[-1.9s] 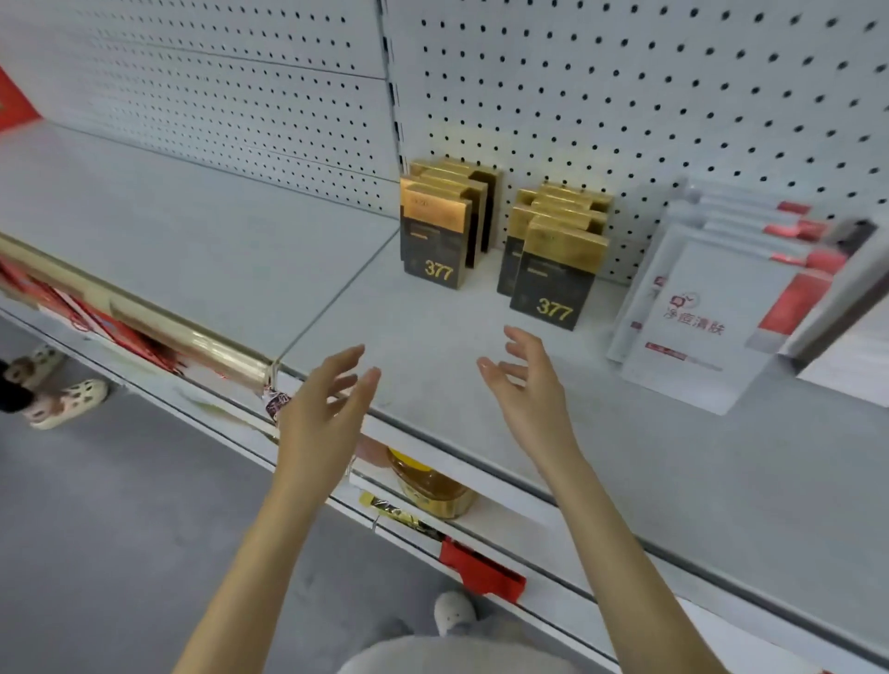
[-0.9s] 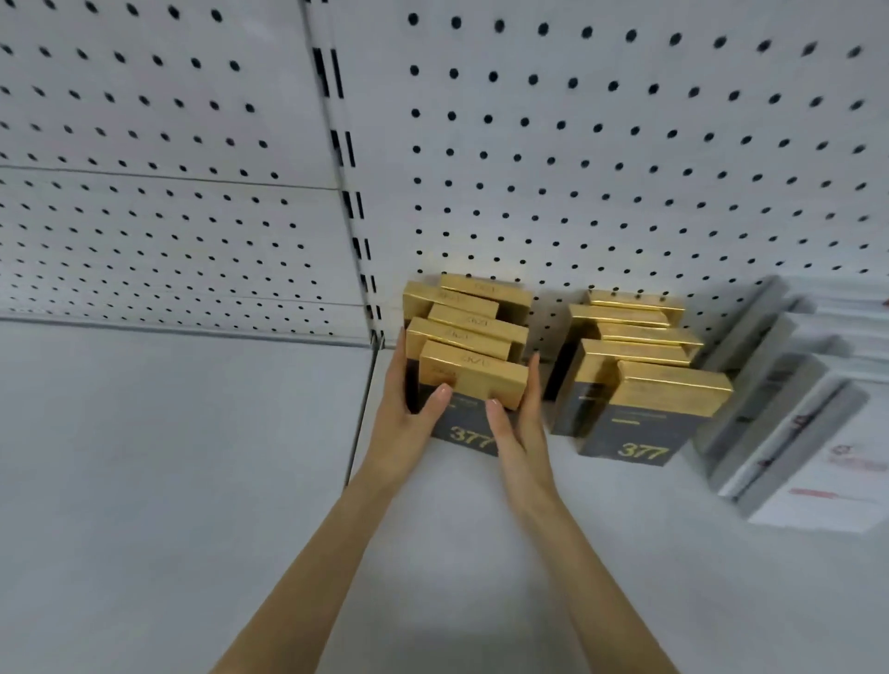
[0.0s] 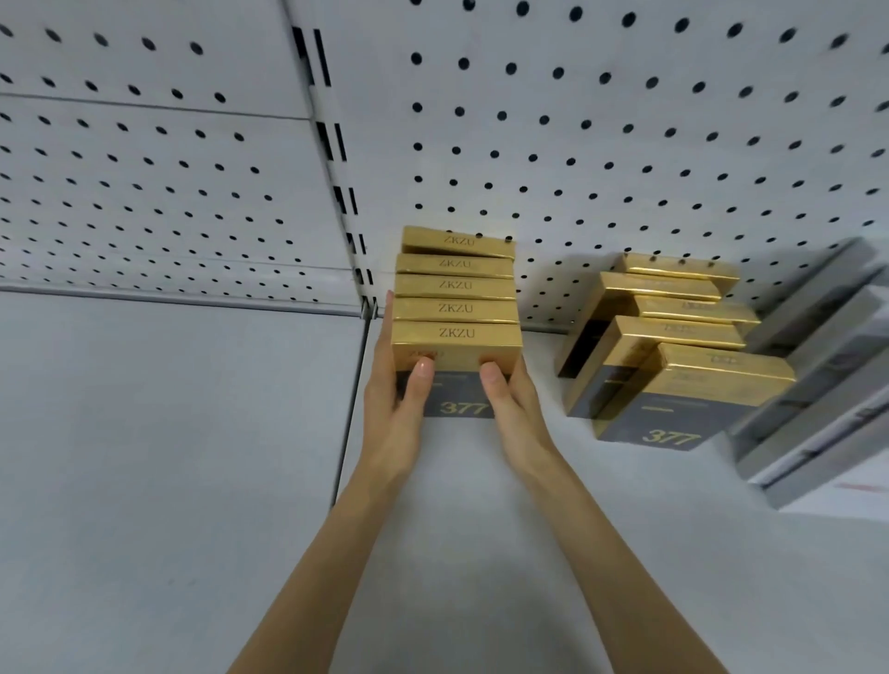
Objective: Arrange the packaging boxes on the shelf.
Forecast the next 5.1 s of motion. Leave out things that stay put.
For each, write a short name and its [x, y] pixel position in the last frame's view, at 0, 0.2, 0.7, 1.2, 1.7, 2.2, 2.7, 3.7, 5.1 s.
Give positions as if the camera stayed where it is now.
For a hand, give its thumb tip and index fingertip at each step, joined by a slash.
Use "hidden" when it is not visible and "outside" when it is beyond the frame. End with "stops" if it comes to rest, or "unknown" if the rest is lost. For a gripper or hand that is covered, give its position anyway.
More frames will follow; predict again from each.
row of gold and black 377 boxes: [456, 327] [458, 325] [463, 324] [445, 322] [442, 324] [446, 332] [432, 337] stops
row of gold and black 377 boxes: [672, 354] [672, 354] [672, 354] [672, 354] [672, 354] [672, 354] [672, 354] [603, 354] [606, 363]
left hand: [430, 351]/[403, 313] [424, 359]/[406, 315] [423, 346]/[399, 303] [405, 344]/[405, 310] [400, 342]/[413, 318] [406, 348]/[393, 299] [697, 354]/[644, 259] [602, 338]/[557, 275] [651, 358]/[607, 275]
right hand: [471, 353]/[493, 320] [476, 347]/[503, 310] [473, 349]/[500, 309] [465, 357]/[481, 306] [467, 364]/[488, 292] [462, 365]/[495, 303] [712, 365]/[839, 295] [661, 348]/[655, 281] [830, 379]/outside

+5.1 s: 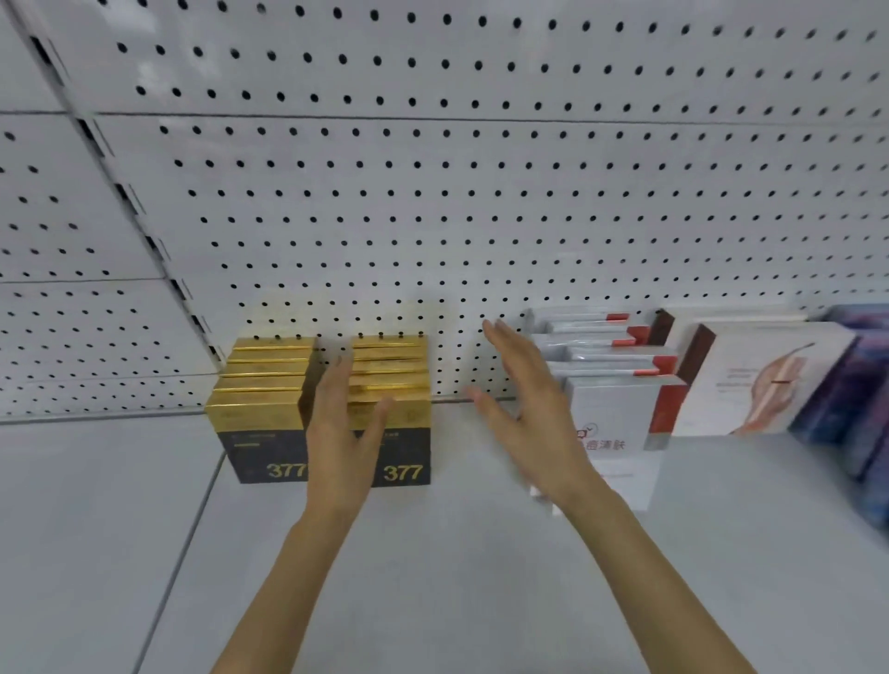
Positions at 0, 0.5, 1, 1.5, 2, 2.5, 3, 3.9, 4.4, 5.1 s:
row of white and red boxes: [608, 406] [602, 411] [579, 413] [568, 409] [540, 409] [519, 411] [512, 410] [510, 412] [485, 408] [485, 408]
white Marubi box: [757, 379] [757, 379] [757, 379] [757, 379] [757, 379] [757, 379] [757, 379] [757, 379] [757, 379] [755, 512]
left hand: [386, 393]/[352, 345] [582, 395]/[557, 340] [573, 398]/[529, 346] [561, 397]/[536, 345] [540, 399]/[503, 350] [519, 408]/[485, 374] [518, 396]/[471, 362] [517, 408]/[471, 356] [655, 418]/[639, 373] [808, 586]/[782, 518]
right hand: [467, 384]/[482, 317] [633, 382]/[662, 324] [640, 386]/[668, 327] [603, 386]/[603, 342] [580, 393]/[564, 351] [556, 391]/[559, 351] [550, 388]/[549, 348] [555, 390]/[560, 345] [753, 470]/[743, 431] [809, 581]/[802, 512]

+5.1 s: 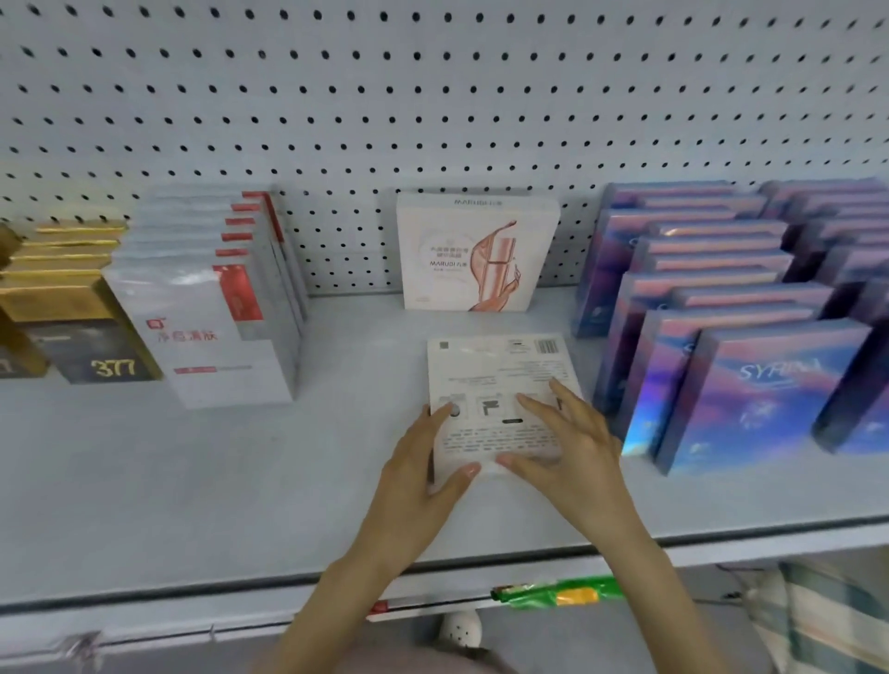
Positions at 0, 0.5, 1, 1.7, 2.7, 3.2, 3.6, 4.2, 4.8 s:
white Marubi box: [500, 403] [476, 344] [462, 276] [418, 284] [404, 284] stops
white Marubi box: [475, 253] [475, 253] [475, 253] [416, 210] [406, 207] [403, 200] stops
row of iridescent Syrinx boxes: [715, 327] [715, 327] [715, 327] [715, 327] [715, 327] [715, 327] [715, 327] [693, 336] [692, 330]
left hand: [474, 464]/[459, 402] [422, 356]/[387, 309] [424, 254]/[384, 210] [364, 283]/[340, 251] [350, 268]/[340, 255] [411, 213]/[369, 155] [669, 298]/[603, 255] [708, 345]/[650, 304] [719, 242]/[647, 197]
right hand: [497, 461]/[519, 400] [503, 379]/[529, 311] [497, 259]/[547, 233] [462, 264]/[469, 258] [442, 282]/[477, 259] [538, 254]/[542, 214] [773, 347]/[823, 250] [741, 352]/[775, 293] [776, 246]/[790, 209]

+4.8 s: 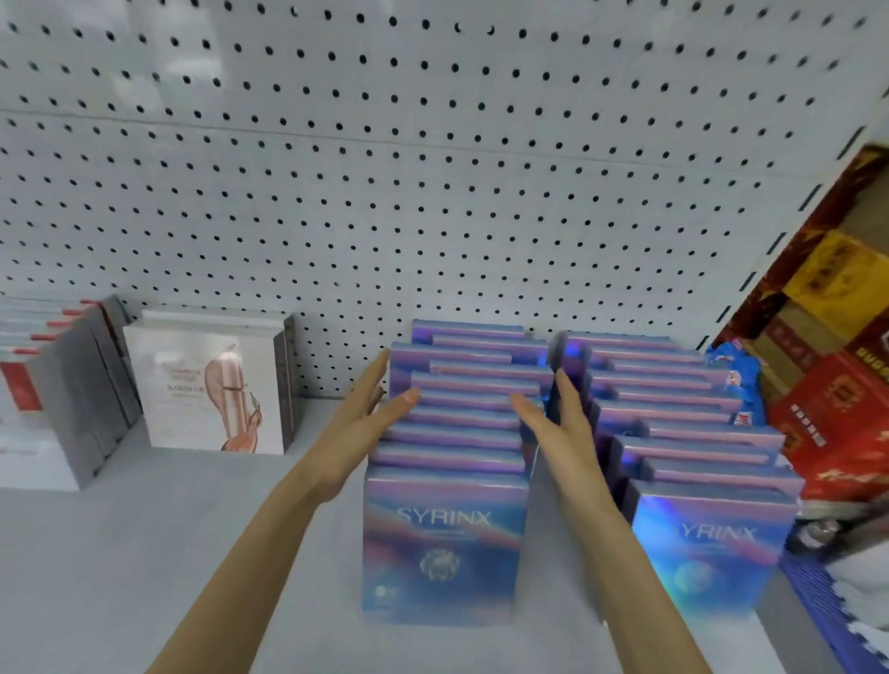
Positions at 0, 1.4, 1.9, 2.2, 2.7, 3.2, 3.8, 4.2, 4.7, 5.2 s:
row of iridescent Syrinx boxes: [456, 466] [454, 451] [430, 452] [420, 461] [411, 463] [399, 458] [405, 455] [396, 455] stops
left hand: [417, 390]/[396, 339] [421, 364]/[407, 319] [383, 364]/[368, 318] [374, 347]/[356, 323] [362, 451]/[358, 410] [353, 470]/[342, 410] [350, 518]/[331, 436] [350, 479]/[328, 407] [669, 514]/[611, 430] [655, 527]/[608, 451]
right hand: [510, 395]/[552, 360] [474, 358]/[491, 331] [434, 350]/[465, 326] [451, 359]/[456, 346] [445, 468]/[458, 443] [425, 476]/[468, 426] [426, 525]/[472, 467] [429, 511]/[480, 446] [728, 504]/[807, 432] [703, 519]/[711, 466]

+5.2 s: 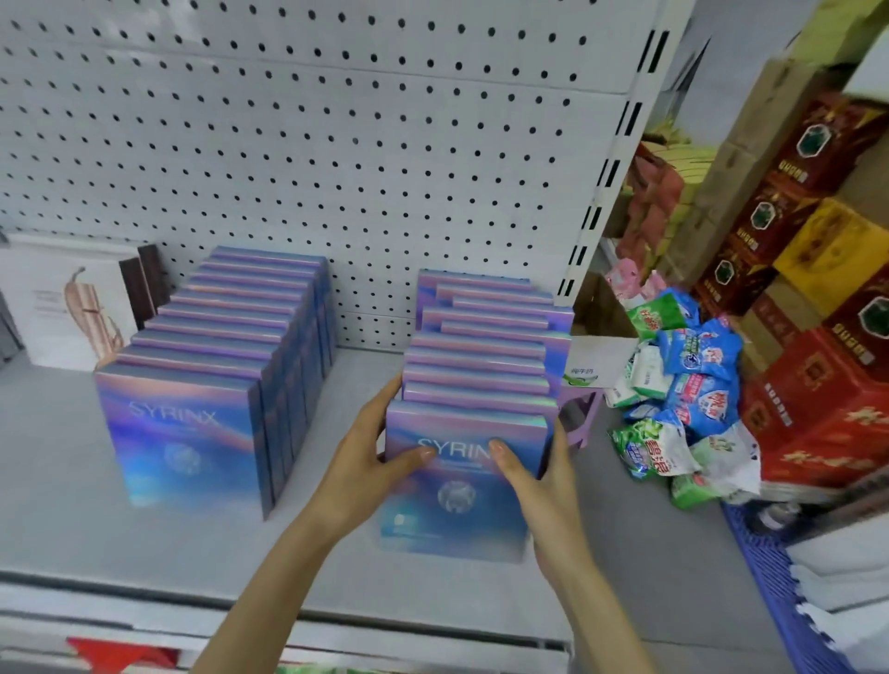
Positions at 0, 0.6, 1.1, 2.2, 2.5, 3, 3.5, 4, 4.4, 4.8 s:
row of iridescent Syrinx boxes: [479, 410] [478, 411] [436, 407] [440, 403] [434, 397] [431, 397] [430, 400] [433, 406] [419, 397] [418, 396]
left hand: [431, 449]/[411, 378] [441, 442]/[425, 368] [383, 427]/[370, 371] [424, 284]/[397, 270] [424, 281]/[398, 262] [418, 279]/[378, 255] [416, 298]/[382, 260] [418, 300]/[386, 261] [378, 361]/[370, 321] [389, 360]/[364, 312]
right hand: [490, 447]/[525, 401] [499, 451]/[533, 372] [436, 435]/[468, 384] [508, 281]/[518, 298] [476, 281]/[476, 298] [454, 283]/[475, 286] [449, 305]/[490, 275] [449, 308]/[492, 278] [464, 372]/[469, 346] [469, 366]/[484, 337]

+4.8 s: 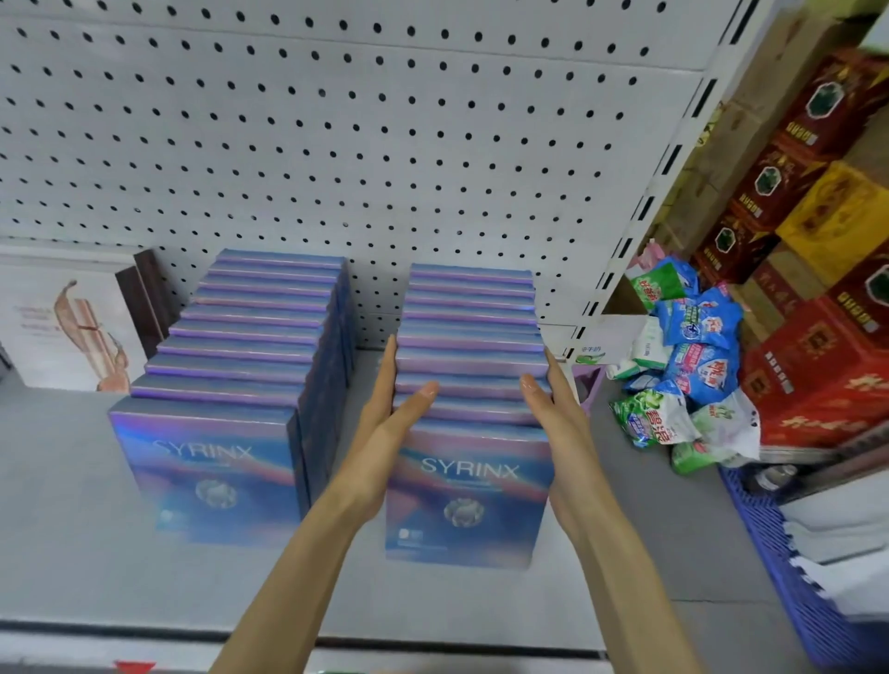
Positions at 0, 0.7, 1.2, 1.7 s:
left hand: [446, 386]/[404, 325] [444, 456]/[400, 382] [445, 449]/[391, 375] [431, 461]/[411, 377]
right hand: [523, 381]/[534, 346] [486, 482]/[535, 407] [492, 475]/[553, 393] [470, 457]/[475, 379]

